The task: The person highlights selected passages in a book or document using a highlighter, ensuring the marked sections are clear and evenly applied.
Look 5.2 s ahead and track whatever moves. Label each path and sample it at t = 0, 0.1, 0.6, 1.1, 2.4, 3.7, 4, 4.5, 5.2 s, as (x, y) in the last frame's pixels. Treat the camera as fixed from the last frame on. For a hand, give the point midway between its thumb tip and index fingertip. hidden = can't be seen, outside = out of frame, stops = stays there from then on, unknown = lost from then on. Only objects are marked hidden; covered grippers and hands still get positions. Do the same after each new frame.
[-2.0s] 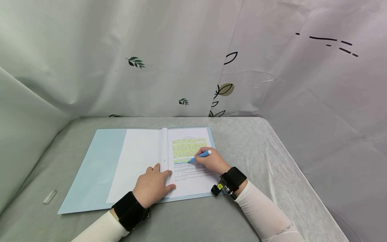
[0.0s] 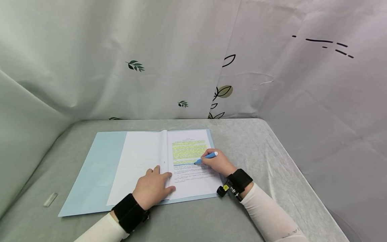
blue highlighter: (206, 158) (207, 158) (208, 158) (210, 158) (214, 157) (218, 157) (220, 157) (221, 156) (223, 156)
right hand: (199, 162) (200, 162) (202, 163) (203, 162) (208, 161) (212, 161) (213, 161) (215, 160) (217, 160)

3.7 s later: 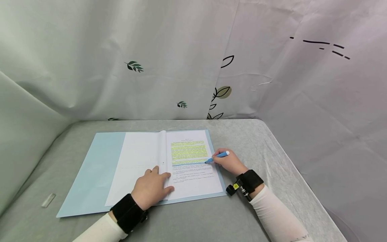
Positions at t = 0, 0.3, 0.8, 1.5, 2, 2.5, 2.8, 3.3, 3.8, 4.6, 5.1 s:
blue highlighter: (217, 157) (218, 157) (220, 156) (222, 156) (223, 156) (222, 155) (218, 156) (206, 158) (191, 159) (186, 160) (186, 160)
right hand: (211, 161) (212, 161) (213, 160) (216, 160) (216, 159) (216, 158) (212, 158) (199, 162) (183, 163) (178, 164) (178, 164)

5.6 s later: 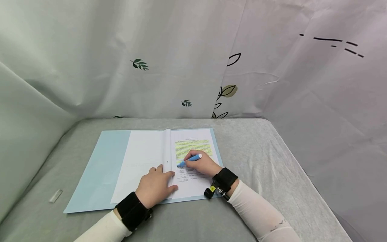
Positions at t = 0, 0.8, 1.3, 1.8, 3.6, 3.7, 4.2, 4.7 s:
blue highlighter: (189, 161) (190, 160) (191, 160) (193, 160) (199, 159) (199, 159) (202, 159) (204, 159)
right hand: (181, 164) (182, 165) (184, 165) (186, 165) (192, 164) (192, 164) (195, 163) (198, 163)

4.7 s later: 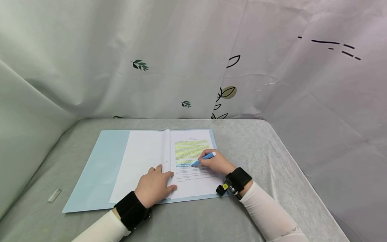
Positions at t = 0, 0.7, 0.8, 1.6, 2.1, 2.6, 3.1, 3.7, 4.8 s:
blue highlighter: (204, 159) (206, 159) (206, 159) (209, 159) (211, 159) (212, 158) (214, 158) (216, 158) (220, 158)
right hand: (197, 164) (199, 164) (199, 164) (202, 163) (205, 163) (206, 163) (207, 163) (209, 163) (214, 163)

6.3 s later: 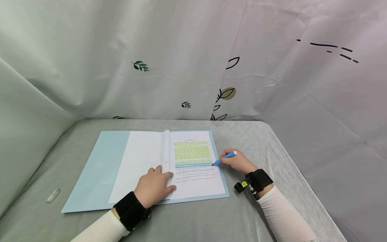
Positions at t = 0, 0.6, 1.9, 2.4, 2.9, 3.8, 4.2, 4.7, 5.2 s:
blue highlighter: (224, 159) (225, 158) (216, 160) (202, 160) (190, 162) stops
right hand: (218, 163) (220, 163) (209, 163) (195, 164) (183, 167) stops

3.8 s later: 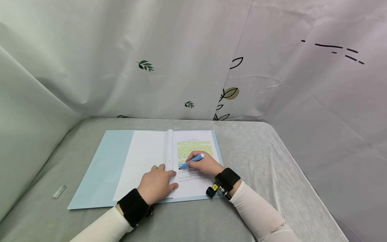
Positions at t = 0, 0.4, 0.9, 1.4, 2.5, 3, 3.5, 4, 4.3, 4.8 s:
blue highlighter: (192, 161) (191, 161) (189, 161) (190, 160) (194, 162) (197, 161) (199, 161) (203, 161) (204, 161) (207, 161)
right hand: (184, 165) (182, 166) (182, 166) (183, 166) (187, 167) (189, 166) (192, 166) (196, 166) (198, 166) (200, 166)

